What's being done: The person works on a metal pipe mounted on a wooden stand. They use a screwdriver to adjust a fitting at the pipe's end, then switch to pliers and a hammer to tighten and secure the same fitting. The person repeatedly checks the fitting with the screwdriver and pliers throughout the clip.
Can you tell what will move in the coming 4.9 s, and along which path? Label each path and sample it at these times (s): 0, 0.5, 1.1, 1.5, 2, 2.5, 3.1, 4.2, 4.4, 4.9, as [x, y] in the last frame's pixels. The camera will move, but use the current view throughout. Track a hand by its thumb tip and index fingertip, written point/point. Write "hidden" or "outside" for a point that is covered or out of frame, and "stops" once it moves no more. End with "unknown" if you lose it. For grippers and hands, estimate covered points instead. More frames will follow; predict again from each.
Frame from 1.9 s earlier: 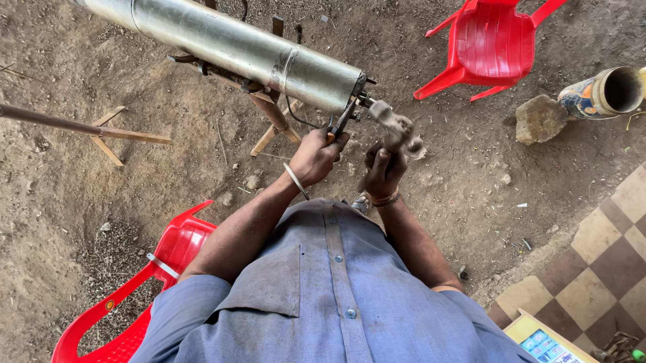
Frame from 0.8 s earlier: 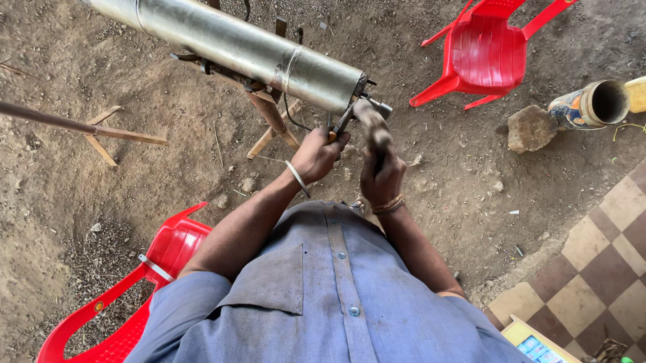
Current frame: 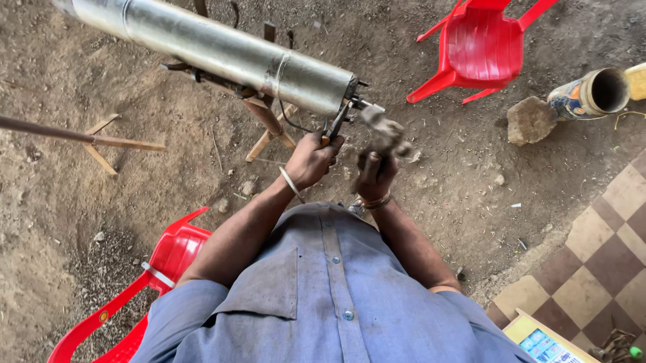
metal hammer: [382, 141] [372, 139] [376, 138] [374, 138] [378, 134] [398, 154] [406, 174] hidden hidden hidden
orange-handled pliers: [335, 124] [335, 124] [336, 123] [335, 122] [334, 122] [338, 152] [330, 202] [313, 200] [314, 194] [312, 193]
left hand: [342, 139]/[337, 150] [342, 139]/[336, 153] [341, 137]/[335, 148] [341, 137]/[337, 148] [341, 137]/[336, 150] [340, 167]/[343, 162] [337, 210]/[322, 210] [318, 207]/[308, 209] [319, 202]/[309, 204] [316, 200]/[307, 202]
right hand: [374, 149]/[375, 139] [371, 149]/[365, 151] [373, 148]/[370, 135] [370, 147]/[382, 122] [378, 146]/[372, 145] [407, 155]/[400, 157] [423, 147]/[416, 149] [380, 83]/[378, 110] [378, 86]/[377, 98] [378, 83]/[375, 105]

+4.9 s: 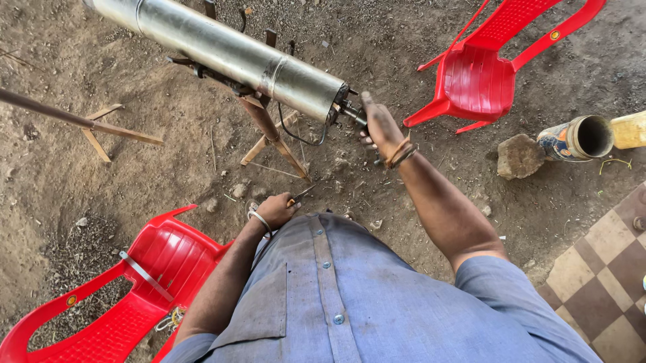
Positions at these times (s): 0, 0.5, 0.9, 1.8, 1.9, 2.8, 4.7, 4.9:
orange-handled pliers: [297, 198] [296, 201] [295, 203] [312, 189] [321, 188] [408, 270] hidden hidden
left hand: [300, 205]/[291, 206] [299, 208]/[291, 207] [299, 209]/[289, 210] [320, 205]/[310, 201] [327, 203]/[321, 192] [371, 220]/[377, 217] [427, 342]/[425, 335] [408, 317]/[405, 311]
right hand: [367, 98]/[363, 118] [365, 100]/[359, 120] [354, 106]/[358, 119] [336, 185]/[338, 191] [333, 190]/[334, 189] [405, 257]/[403, 265] outside outside

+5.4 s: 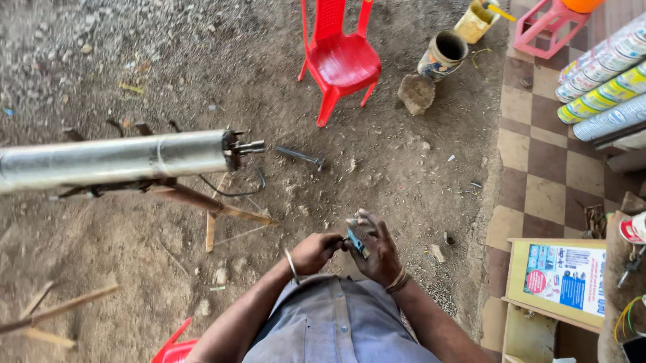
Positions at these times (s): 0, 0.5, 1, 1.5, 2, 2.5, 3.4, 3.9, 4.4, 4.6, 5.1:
blue T-handle screwdriver: [354, 242] [320, 180] [303, 156] [298, 158] [299, 161] [289, 157] [285, 147] [286, 143] [284, 137] [290, 141] [267, 141]
left hand: [342, 246]/[347, 247] [265, 185]/[270, 189] [255, 163]/[261, 163] [252, 164]/[259, 168] [256, 167]/[233, 160] [246, 162]/[252, 154] [251, 155]/[251, 144] [232, 141]/[227, 115] [234, 143]/[227, 116] [234, 146]/[227, 115] [234, 148]/[235, 117]
right hand: [350, 241]/[353, 221] [320, 187]/[318, 173] [305, 162]/[299, 145] [305, 158]/[293, 148] [305, 152]/[294, 147] [297, 178]/[290, 134] [292, 153]/[290, 138] [291, 137]/[290, 136] [282, 145]/[292, 108] [292, 146]/[284, 121] [284, 158]/[280, 141]

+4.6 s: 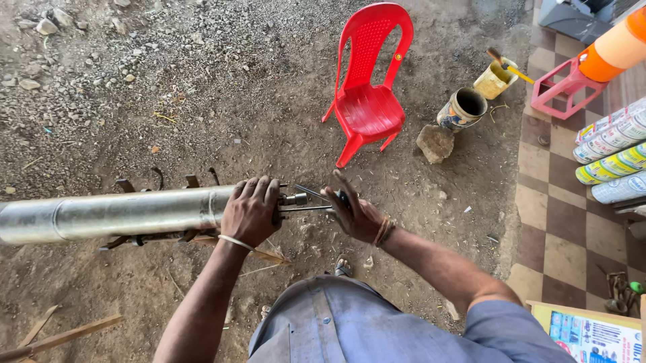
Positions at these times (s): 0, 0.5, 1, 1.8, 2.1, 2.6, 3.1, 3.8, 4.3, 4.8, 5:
blue T-handle screwdriver: [329, 207] [312, 211] [339, 207] [338, 209] [362, 224] [300, 264] [290, 278] [287, 274] [290, 274] [332, 246] [352, 219]
left hand: [275, 208]/[273, 179] [274, 211]/[280, 182] [295, 203]/[295, 184] [288, 210]/[289, 184] [326, 242]/[301, 196] [292, 274]/[293, 264] [285, 291]/[287, 276] [287, 282]/[287, 272] [292, 281]/[293, 275] [316, 256]/[312, 254] [310, 236]/[303, 233]
right hand: [330, 210]/[326, 188] [327, 229]/[324, 211] [338, 217]/[354, 209] [330, 219]/[345, 217] [341, 235]/[350, 224] [305, 195]/[307, 189] [304, 188]/[308, 210] [309, 198]/[313, 202] [300, 195]/[308, 214] [339, 256]/[327, 237] [352, 227]/[348, 212]

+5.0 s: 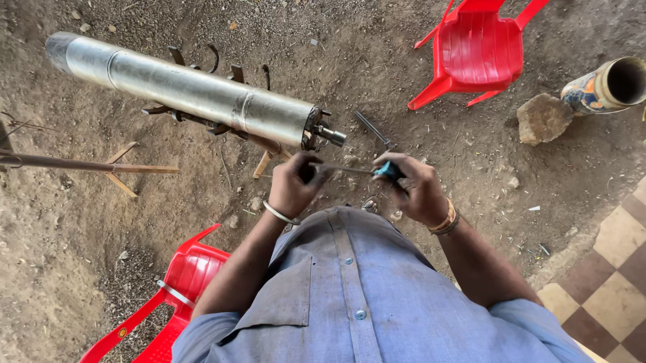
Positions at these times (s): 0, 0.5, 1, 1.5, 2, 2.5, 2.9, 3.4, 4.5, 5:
blue T-handle screwdriver: [378, 171] [374, 163] [372, 162] [371, 156] [369, 159] [364, 152] [369, 146] [368, 147] [372, 155] [379, 147]
left hand: [328, 171]/[324, 165] [329, 145]/[341, 145] [330, 140]/[342, 148] [338, 159]/[317, 138] [310, 145]/[310, 100] [309, 131]/[322, 101] [314, 126]/[320, 102] [310, 129]/[316, 101] [314, 129]/[317, 97] [316, 129]/[319, 99]
right hand: [373, 180]/[375, 162] [371, 170]/[377, 158] [369, 168]/[371, 157] [368, 170]/[372, 150] [361, 165]/[374, 160] [362, 142]/[364, 151] [379, 120]/[367, 137] [368, 120]/[374, 126] [370, 162]/[375, 140] [378, 163]/[390, 133]

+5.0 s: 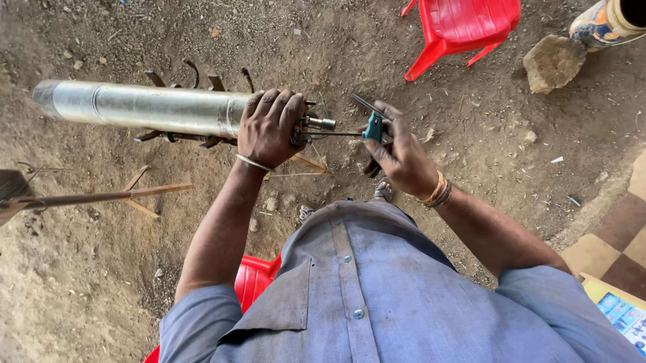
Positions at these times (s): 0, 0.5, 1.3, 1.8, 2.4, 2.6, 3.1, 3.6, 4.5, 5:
blue T-handle screwdriver: [365, 132] [366, 139] [370, 134] [369, 142] [368, 141] [367, 144] [368, 144] [368, 143] [370, 149] [367, 149]
left hand: [301, 125]/[297, 94] [302, 126]/[300, 92] [306, 124]/[293, 86] [327, 144]/[335, 143] [327, 139]/[332, 135] [327, 139]/[332, 132] [323, 138]/[331, 129] stops
right hand: [368, 149]/[375, 116] [374, 131]/[370, 107] [377, 140]/[368, 133] [384, 149]/[365, 139] [381, 150]/[377, 128] [372, 153]/[364, 132] [378, 142]/[366, 138] [379, 144]/[377, 127] [375, 158]/[364, 157] [370, 159]/[363, 143]

